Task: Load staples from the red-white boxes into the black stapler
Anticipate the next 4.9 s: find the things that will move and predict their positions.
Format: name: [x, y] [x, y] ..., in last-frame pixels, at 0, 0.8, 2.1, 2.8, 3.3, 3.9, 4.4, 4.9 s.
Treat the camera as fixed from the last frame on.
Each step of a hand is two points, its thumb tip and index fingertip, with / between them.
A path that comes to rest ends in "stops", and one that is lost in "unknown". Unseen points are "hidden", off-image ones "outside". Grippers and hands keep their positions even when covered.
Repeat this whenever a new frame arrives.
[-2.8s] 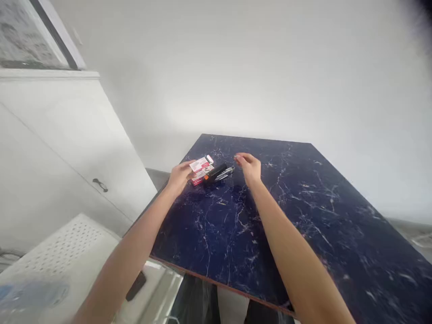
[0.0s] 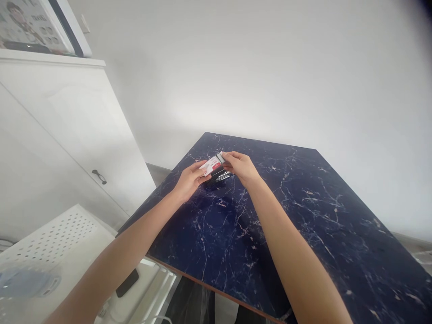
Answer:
black stapler with orange button: [220, 175] [220, 175] [220, 175] [213, 177] [215, 176] [216, 174] [219, 176] [247, 199]
red-white staple box: [213, 165] [206, 162] [200, 171] [201, 179] [201, 173] [202, 171] stops
left hand: [207, 168]/[208, 162] [203, 164]/[202, 159] [203, 174]/[202, 167] [203, 187]/[208, 173] [199, 176]/[203, 171] [203, 177]/[203, 166] [198, 169]/[198, 163] [202, 171]/[201, 161]
right hand: [222, 153]/[221, 157] [212, 160]/[210, 157] [231, 177]/[233, 163] [207, 192]/[223, 162] [214, 187]/[221, 162] [222, 175]/[222, 158] [221, 181]/[223, 175] [255, 205]/[258, 200]

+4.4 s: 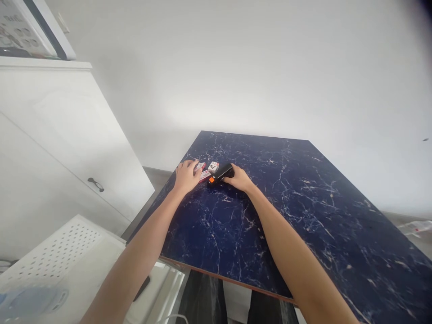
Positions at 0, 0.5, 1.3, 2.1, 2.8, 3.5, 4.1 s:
black stapler with orange button: [221, 174] [252, 194] [284, 195] stops
red-white staple box: [200, 168] [202, 169] [235, 193] hidden hidden [239, 189] [233, 194]
red-white staple box: [205, 176] [205, 177] [242, 206] [245, 207] [265, 202] [274, 207] [270, 203]
small white box with black picture: [213, 167] [214, 169] [260, 188] stops
left hand: [200, 169]/[200, 163] [205, 170]/[202, 161] [240, 205]/[240, 191] [241, 215]/[245, 209] [251, 198]/[253, 195] [265, 209]/[267, 200] [233, 203]/[235, 184]
right hand: [224, 179]/[225, 172] [259, 198]/[261, 194] [300, 196]/[294, 180] [249, 222]/[244, 203] [265, 207]/[262, 195] [272, 200]/[266, 184] [265, 205]/[266, 196]

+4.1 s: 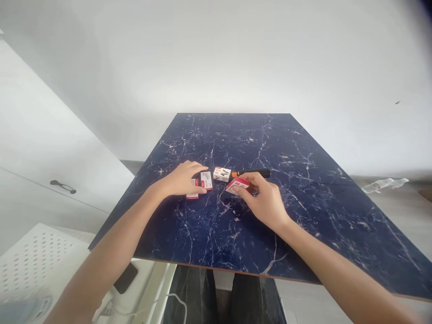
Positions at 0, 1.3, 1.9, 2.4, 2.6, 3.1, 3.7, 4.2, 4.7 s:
red-white staple box: [205, 180] [227, 184] [235, 188] [215, 185] [229, 178] [229, 187] [229, 182] [228, 176] [235, 180]
red-white staple box: [238, 186] [223, 207] stops
left hand: [206, 190]/[209, 168] [221, 182]/[226, 176] [226, 184]/[235, 181] [209, 197]/[226, 172] [222, 191]/[230, 166] [224, 180]/[225, 179] [221, 178]/[223, 175] [221, 174]/[221, 173] [223, 183]/[227, 175]
right hand: [235, 188]/[237, 178] [231, 191]/[231, 179] [241, 185]/[239, 166] [226, 189]/[226, 169] [230, 188]/[238, 178] [239, 179]/[239, 180] [245, 179]/[247, 177] [253, 170]/[249, 179] [249, 174]/[246, 187]

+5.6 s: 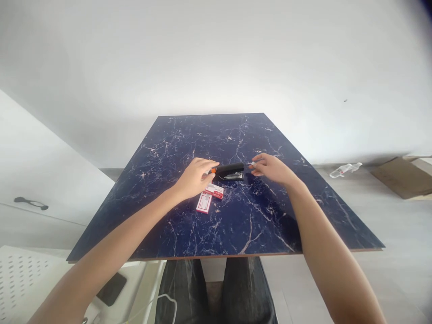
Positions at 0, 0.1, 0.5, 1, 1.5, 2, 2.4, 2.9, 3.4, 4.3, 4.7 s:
red-white staple box: [214, 191] [214, 191] [214, 191] [214, 191] [214, 191] [214, 191] [214, 191] [214, 191] [214, 191] [210, 193] [209, 199]
red-white staple box: [204, 202] [204, 202] [204, 202] [204, 202] [204, 202] [204, 202] [204, 202] [204, 202] [204, 202] [213, 203] [220, 205]
strip of metal staples: [250, 164] [250, 165] [253, 162] [256, 158] [260, 153] [256, 155] [246, 169] hidden hidden hidden hidden
left hand: [213, 173]/[221, 165] [217, 172]/[223, 166] [211, 173]/[215, 172] [211, 174]/[216, 174] [210, 174]/[216, 173] [208, 172]/[213, 172] [206, 171]/[211, 170] [207, 172]/[212, 170] [215, 177]/[218, 162] [208, 206]/[219, 188] [208, 213]/[215, 200]
right hand: [253, 166]/[251, 163] [250, 167]/[250, 164] [242, 178]/[240, 173] [245, 174]/[244, 170] [262, 163]/[263, 156] [257, 159]/[257, 157] [249, 170]/[247, 169] [250, 171]/[247, 167] [237, 178]/[241, 152] [212, 192]/[221, 195] [220, 210]/[223, 204]

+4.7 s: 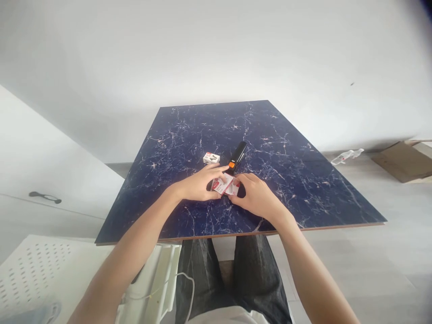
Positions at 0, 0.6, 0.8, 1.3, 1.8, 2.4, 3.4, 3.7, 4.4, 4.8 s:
black stapler with orange button: [237, 157] [237, 157] [237, 157] [237, 157] [237, 157] [237, 157] [234, 165] [232, 164] [301, 140] [307, 140]
red-white staple box: [222, 184] [217, 186] [213, 187] [216, 187] [215, 183] [220, 175] [222, 169] [222, 168] [292, 144] [295, 142]
red-white staple box: [232, 189] [235, 184] [219, 184] [218, 189] [215, 188] [219, 182] [222, 177] [222, 176] [292, 150] [294, 150]
small white box with black picture: [211, 158] [211, 158] [211, 158] [211, 158] [220, 161] [220, 159] [221, 155] [220, 154] [285, 135] [289, 134]
left hand: [221, 196]/[227, 185] [218, 201]/[227, 169] [213, 202]/[221, 160] [212, 202]/[224, 164] [217, 165]/[221, 163] [217, 188]/[224, 158] [229, 185]/[224, 153] [226, 183]/[223, 156] [294, 153]/[290, 138] [242, 157]/[244, 146]
right hand: [232, 194]/[235, 188] [235, 192]/[238, 181] [221, 195]/[224, 183] [220, 196]/[217, 181] [215, 192]/[217, 181] [232, 172]/[233, 159] [234, 164]/[236, 153] [232, 163]/[233, 154] [303, 141]/[302, 138] [252, 156]/[245, 144]

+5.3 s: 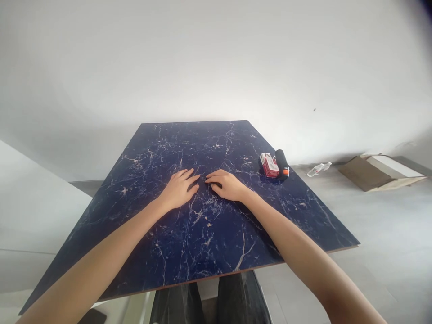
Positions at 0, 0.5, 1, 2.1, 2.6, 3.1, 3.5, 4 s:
black stapler with orange button: [282, 164] [277, 163] [175, 173] [165, 171] [162, 173] stops
red-white staple box: [271, 166] [266, 164] [167, 172] [147, 168] [143, 172] [148, 173] [147, 168] [140, 168]
red-white staple box: [271, 173] [265, 171] [167, 181] [155, 177] stops
small white box with black picture: [265, 157] [262, 156] [172, 161] [166, 162] [166, 162] [166, 162] [166, 162] hidden
strip of metal staples: hidden hidden hidden hidden [186, 155] [189, 152] [186, 149] [153, 156]
left hand: [200, 186]/[200, 176] [129, 168]/[131, 161] [140, 173]/[146, 166] [142, 172]/[141, 166] [135, 174]/[137, 170] [147, 174]/[149, 173] [144, 174]/[146, 164] [137, 169]/[140, 164]
right hand: [213, 184]/[203, 183] [274, 155]/[273, 164] [174, 164]/[183, 162] [190, 161]/[181, 164] [188, 155]/[188, 154] [190, 152]/[193, 152] [188, 146]/[189, 148] [156, 153]/[156, 156]

